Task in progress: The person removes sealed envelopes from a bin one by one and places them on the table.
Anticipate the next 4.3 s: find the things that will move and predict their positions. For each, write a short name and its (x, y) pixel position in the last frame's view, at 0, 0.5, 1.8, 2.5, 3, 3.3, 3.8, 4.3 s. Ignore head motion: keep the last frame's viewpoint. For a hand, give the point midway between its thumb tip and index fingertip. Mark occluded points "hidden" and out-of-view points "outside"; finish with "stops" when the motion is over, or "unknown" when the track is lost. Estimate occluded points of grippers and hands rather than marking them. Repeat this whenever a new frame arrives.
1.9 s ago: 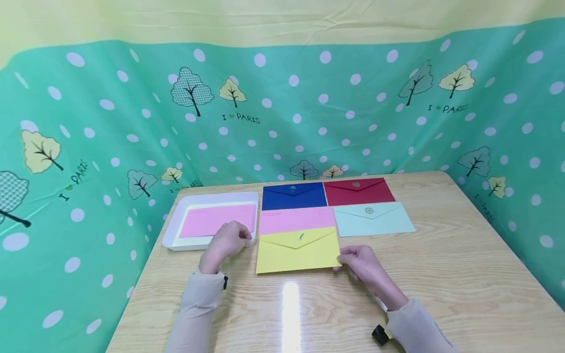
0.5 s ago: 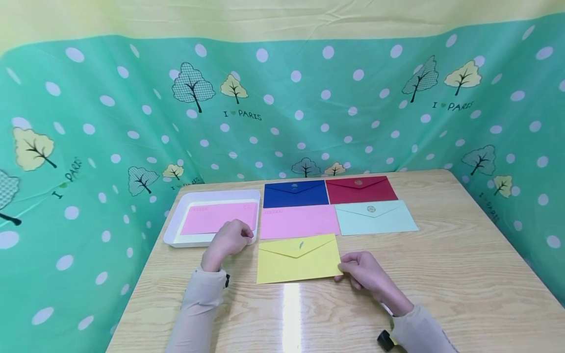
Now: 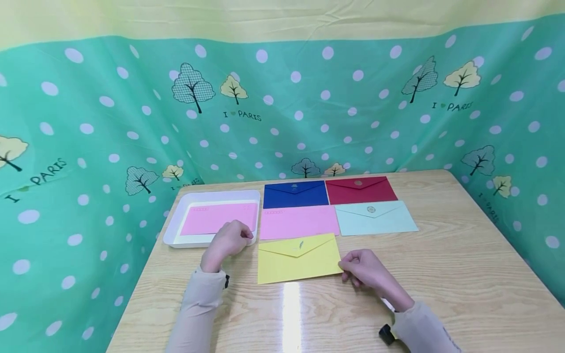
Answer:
right hand: (338, 269) (340, 273) (343, 274) (335, 274) (330, 285) (330, 284) (330, 284) (330, 277)

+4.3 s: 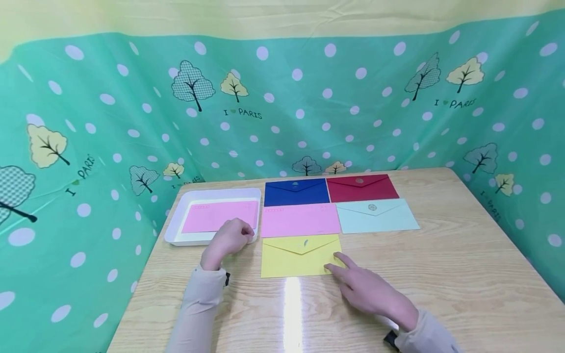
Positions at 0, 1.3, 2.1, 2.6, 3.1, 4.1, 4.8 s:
left hand: (248, 238) (232, 233) (216, 213) (197, 208) (199, 209) (191, 218) (189, 221)
right hand: (331, 276) (319, 259) (300, 239) (279, 219) (247, 217) (235, 221) (237, 217)

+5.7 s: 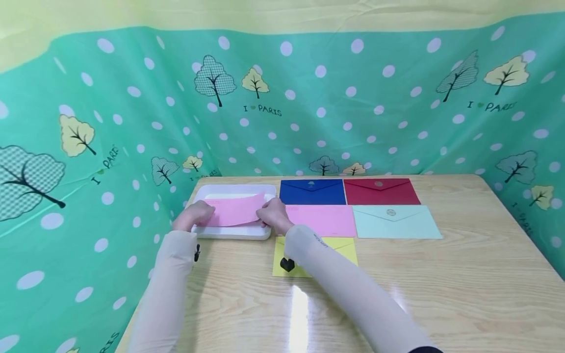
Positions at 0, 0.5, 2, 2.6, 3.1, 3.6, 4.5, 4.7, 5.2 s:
pink envelope: (230, 211) (230, 208) (249, 203) (259, 206) (269, 209) (277, 213) (290, 218) (294, 219) (303, 221)
left hand: (206, 214) (204, 215) (223, 210) (247, 221) (262, 234) (263, 237) (258, 235) stops
right hand: (255, 217) (255, 215) (276, 211) (288, 214) (300, 220) (309, 226) (322, 230) (326, 232) (337, 232)

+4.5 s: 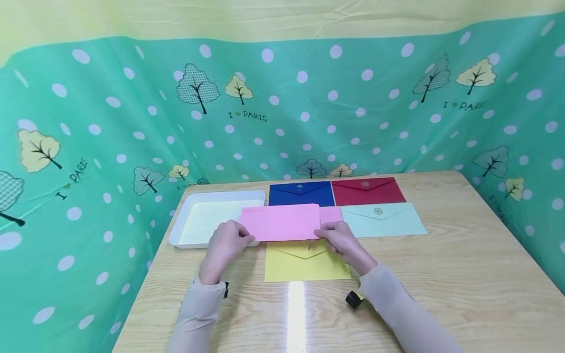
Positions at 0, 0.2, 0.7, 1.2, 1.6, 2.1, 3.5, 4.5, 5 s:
pink envelope: (280, 223) (283, 223) (292, 224) (299, 227) (305, 230) (313, 234) (338, 244) (354, 251) (363, 254)
right hand: (312, 232) (316, 234) (327, 234) (334, 238) (342, 239) (349, 244) (377, 254) (396, 263) (405, 268)

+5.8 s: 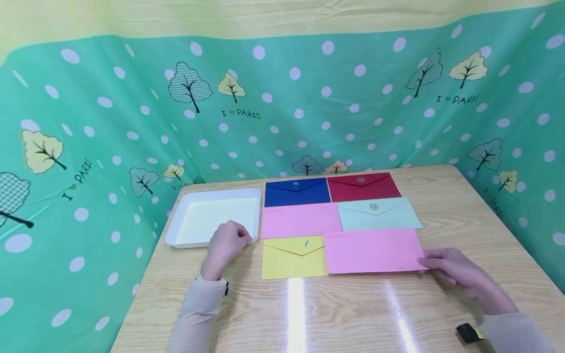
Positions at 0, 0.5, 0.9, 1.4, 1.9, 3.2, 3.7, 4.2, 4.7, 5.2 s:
pink envelope: (374, 252) (384, 253) (391, 254) (395, 255) (396, 256) hidden (395, 255) stops
right hand: (418, 263) (426, 268) (436, 268) (441, 268) (443, 267) unknown

